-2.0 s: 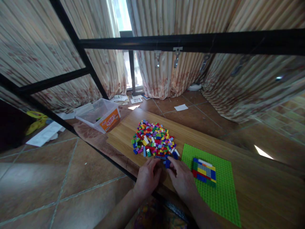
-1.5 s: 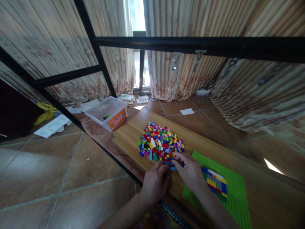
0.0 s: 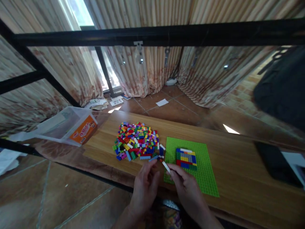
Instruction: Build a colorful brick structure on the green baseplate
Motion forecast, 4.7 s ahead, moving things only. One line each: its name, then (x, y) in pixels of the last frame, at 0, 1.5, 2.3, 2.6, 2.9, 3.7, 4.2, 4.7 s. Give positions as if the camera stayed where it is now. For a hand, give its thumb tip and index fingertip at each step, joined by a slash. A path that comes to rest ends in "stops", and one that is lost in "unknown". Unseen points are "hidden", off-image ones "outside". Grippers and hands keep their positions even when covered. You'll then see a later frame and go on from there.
long white brick: (166, 167) (185, 151) (184, 150) (188, 150) stops
left hand: (156, 172)/(157, 162) (180, 148)/(183, 149) (180, 147)/(182, 152) (177, 148)/(180, 145) (157, 168)/(160, 162) (176, 195)/(181, 183) (162, 192)/(167, 182) (132, 175)/(137, 169)
right hand: (170, 171)/(163, 166) (192, 152)/(191, 150) (190, 150)/(189, 151) (203, 148)/(197, 146) (219, 155)/(212, 151) (203, 181)/(201, 173) (199, 180)/(197, 171) (154, 158)/(151, 154)

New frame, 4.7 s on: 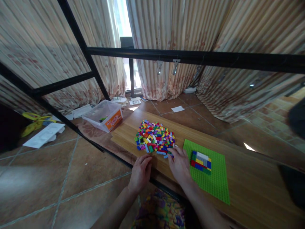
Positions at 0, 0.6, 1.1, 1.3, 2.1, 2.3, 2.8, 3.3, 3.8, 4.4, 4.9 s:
blue brick: hidden (174, 154) (221, 178) (224, 172) (209, 159) stops
left hand: (150, 163)/(154, 160) (151, 162)/(155, 159) (171, 168)/(175, 165) (178, 169)/(183, 166) (197, 162)/(204, 157) (199, 165)/(210, 158) (204, 165)/(211, 161) (204, 165)/(211, 162) (199, 167)/(211, 160) (153, 152)/(157, 148) (157, 147)/(159, 144)
right hand: (169, 154)/(167, 150) (171, 154)/(168, 150) (219, 179)/(217, 172) (219, 174)/(220, 166) (208, 161)/(206, 154) (208, 162)/(206, 154) (208, 163)/(205, 154) (208, 162)/(208, 155) (235, 173)/(230, 170) (233, 174)/(230, 172) (233, 173)/(229, 172)

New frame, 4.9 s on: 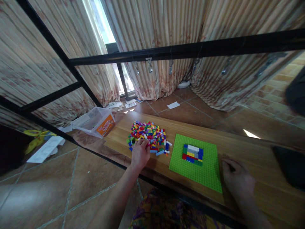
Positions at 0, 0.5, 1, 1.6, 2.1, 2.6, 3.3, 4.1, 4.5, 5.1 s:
narrow blue brick: (167, 147) (172, 145) (177, 143) (181, 149) (184, 152) (185, 153) stops
left hand: (148, 146)/(150, 142) (171, 147)/(168, 145) (175, 145)/(179, 142) (182, 153)/(183, 150) (185, 152)/(186, 152) (184, 152)/(185, 152) (185, 152)/(186, 154) (186, 152)/(188, 153) (185, 152)/(187, 154) (185, 151)/(184, 155)

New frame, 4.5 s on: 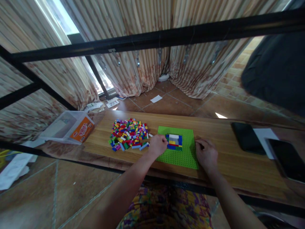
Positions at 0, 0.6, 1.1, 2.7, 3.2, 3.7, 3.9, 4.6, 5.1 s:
left hand: (166, 142)/(168, 144) (165, 141)/(166, 145) (169, 143)/(167, 145) (112, 151)/(113, 148) (116, 142)/(117, 137) (115, 139)/(117, 138) (116, 137)/(118, 137) (117, 139)/(122, 135) (119, 139)/(122, 138)

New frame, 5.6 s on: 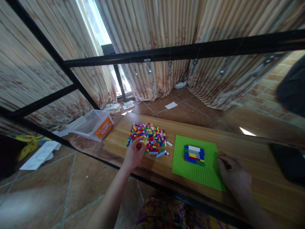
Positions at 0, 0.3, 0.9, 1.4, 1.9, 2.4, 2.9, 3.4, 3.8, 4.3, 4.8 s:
small yellow brick: (142, 144) (177, 149) (186, 146) stops
left hand: (146, 145)/(146, 140) (179, 154)/(179, 148) (189, 150)/(186, 143) (186, 145)/(189, 145) (186, 146)/(189, 146) (187, 146)/(189, 147) (178, 149)/(180, 144) (142, 162)/(144, 160) (133, 156)/(135, 151) (134, 151)/(135, 148) (135, 146)/(137, 146)

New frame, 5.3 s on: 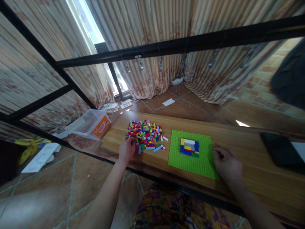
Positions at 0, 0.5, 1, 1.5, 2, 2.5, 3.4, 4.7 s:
small purple brick: (133, 141) (150, 146) (179, 144) (181, 144) stops
left hand: (134, 141)/(135, 141) (156, 146)/(155, 145) (179, 144)/(182, 144) (181, 144)/(184, 146) (179, 146)/(183, 144) (181, 141)/(179, 138) (180, 140)/(178, 138) (119, 135)/(121, 132)

